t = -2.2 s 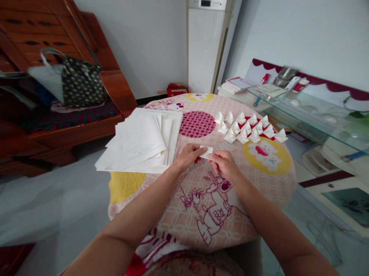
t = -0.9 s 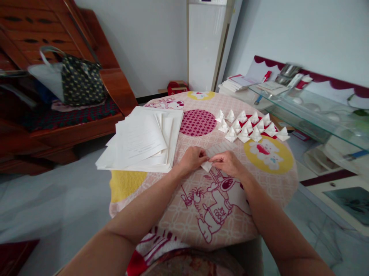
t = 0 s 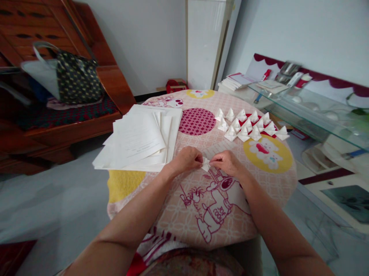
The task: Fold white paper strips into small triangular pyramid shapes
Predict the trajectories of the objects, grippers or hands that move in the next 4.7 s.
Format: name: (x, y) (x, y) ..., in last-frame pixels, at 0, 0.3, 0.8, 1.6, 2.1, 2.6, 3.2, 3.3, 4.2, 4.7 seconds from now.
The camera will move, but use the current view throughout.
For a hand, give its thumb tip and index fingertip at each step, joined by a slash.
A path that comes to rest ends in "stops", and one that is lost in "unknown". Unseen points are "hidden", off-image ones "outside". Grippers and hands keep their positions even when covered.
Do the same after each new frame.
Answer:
small folded white paper piece: (206, 164) (205, 164) (205, 163) (204, 163) (205, 164) (206, 164) (205, 165) (205, 165) (205, 164) (206, 156)
left hand: (199, 164)/(201, 166) (199, 162)/(199, 165) (199, 160)/(195, 163) (198, 162)/(195, 164) (197, 162)/(205, 162) (196, 162)/(205, 162) (202, 160)/(206, 153) (203, 161)/(207, 149) (198, 159)/(207, 155) (204, 155)/(206, 152)
right hand: (211, 164)/(211, 168) (210, 161)/(211, 165) (208, 160)/(210, 163) (208, 159)/(209, 162) (209, 161)/(210, 162) stops

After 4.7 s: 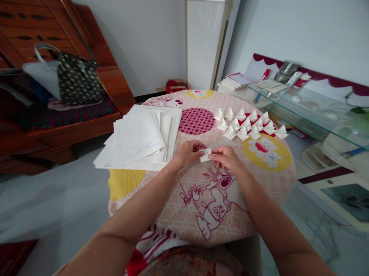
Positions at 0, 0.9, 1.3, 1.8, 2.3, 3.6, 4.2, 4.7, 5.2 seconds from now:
left hand: (204, 154)/(205, 151) (205, 155)/(202, 152) (200, 153)/(203, 153) (198, 163)/(199, 164) (200, 162)/(204, 163) (199, 157)/(196, 159) (201, 157)/(196, 157) (201, 157)/(197, 157) (198, 159)/(197, 160)
right hand: (208, 157)/(211, 159) (209, 155)/(212, 159) (212, 152)/(211, 156) (210, 163)/(210, 167) (209, 163)/(209, 166) (209, 159)/(211, 163) (206, 159)/(210, 162) stops

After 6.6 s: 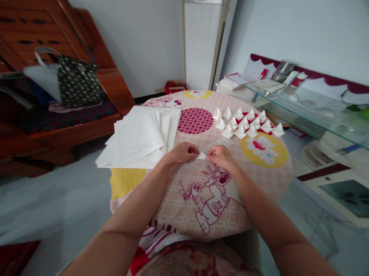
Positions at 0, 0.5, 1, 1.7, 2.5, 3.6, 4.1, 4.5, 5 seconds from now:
small folded white paper piece: (202, 156) (204, 155) (205, 150) (206, 149) (203, 147) (204, 150) (204, 157) (204, 158) (201, 159)
left hand: (197, 158)/(198, 157) (202, 157)/(200, 156) (205, 152)/(197, 156) (206, 145)/(195, 151) (203, 141)/(201, 148) (205, 151)/(204, 143) (202, 156)/(203, 151) (202, 154)/(202, 155) (198, 154)/(199, 155)
right hand: (207, 159)/(209, 158) (207, 160)/(208, 159) (206, 156)/(211, 160) (209, 152)/(211, 158) (205, 152)/(211, 158) (208, 150)/(206, 150) (207, 156)/(204, 156) (208, 156)/(206, 158) (207, 155)/(208, 160)

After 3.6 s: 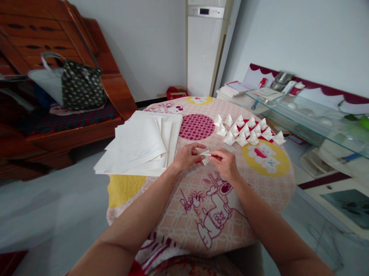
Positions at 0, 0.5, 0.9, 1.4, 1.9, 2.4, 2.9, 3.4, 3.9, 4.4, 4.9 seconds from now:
small folded white paper piece: (206, 156) (205, 164) (205, 165) (202, 165) (203, 165) (202, 162) (204, 161) (205, 158) stops
left hand: (207, 157)/(206, 149) (203, 162)/(205, 157) (203, 161)/(204, 162) (199, 161)/(201, 161) (199, 163)/(200, 160) (197, 163)/(200, 159) (197, 160)/(205, 158) unknown
right hand: (210, 156)/(207, 157) (208, 163)/(206, 163) (209, 162)/(207, 164) (208, 162)/(209, 167) (211, 164)/(206, 166) (206, 161)/(204, 164) (209, 159)/(206, 163) (210, 158)/(206, 163) (209, 159)/(206, 164) (208, 160)/(206, 159) (210, 161)/(207, 158)

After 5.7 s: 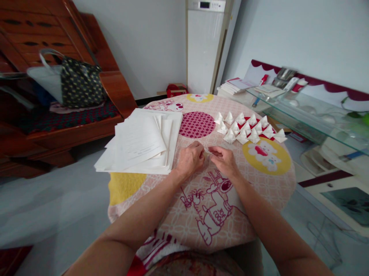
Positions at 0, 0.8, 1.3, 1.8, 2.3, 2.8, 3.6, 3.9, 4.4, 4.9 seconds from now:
left hand: (200, 154)/(203, 155) (202, 155)/(205, 157) (202, 155)/(204, 155) (203, 158)/(207, 158) (203, 148)/(204, 152) (197, 163)/(205, 165) (196, 158)/(206, 150) (201, 157)/(206, 148) (197, 153)/(201, 150) (195, 151)/(203, 147)
right hand: (211, 157)/(206, 149) (215, 155)/(208, 148) (215, 153)/(209, 147) (216, 155)/(209, 151) (217, 152)/(212, 148) (216, 160)/(210, 162) (217, 158)/(211, 160) (218, 157)/(212, 160) (217, 158)/(209, 156) (217, 154)/(212, 144)

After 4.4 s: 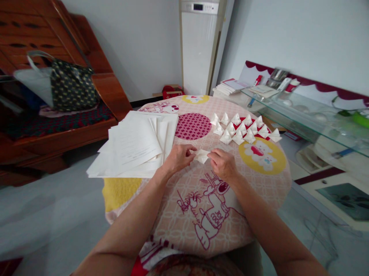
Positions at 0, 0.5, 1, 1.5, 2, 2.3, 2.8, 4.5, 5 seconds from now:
small folded white paper piece: (201, 156) (204, 156) (205, 155) (203, 155) (202, 165) (211, 172) (259, 141) (257, 129) (257, 129)
left hand: (193, 155)/(198, 152) (192, 153)/(199, 149) (192, 154)/(202, 147) (192, 157)/(203, 149) (196, 161)/(204, 154) (211, 166)/(213, 161) (203, 155)/(204, 154) unknown
right hand: (213, 159)/(206, 158) (213, 155)/(209, 146) (209, 158)/(206, 149) (211, 158)/(206, 150) (207, 175)/(204, 162) (221, 178)/(220, 182) (268, 146)/(262, 149) outside unknown

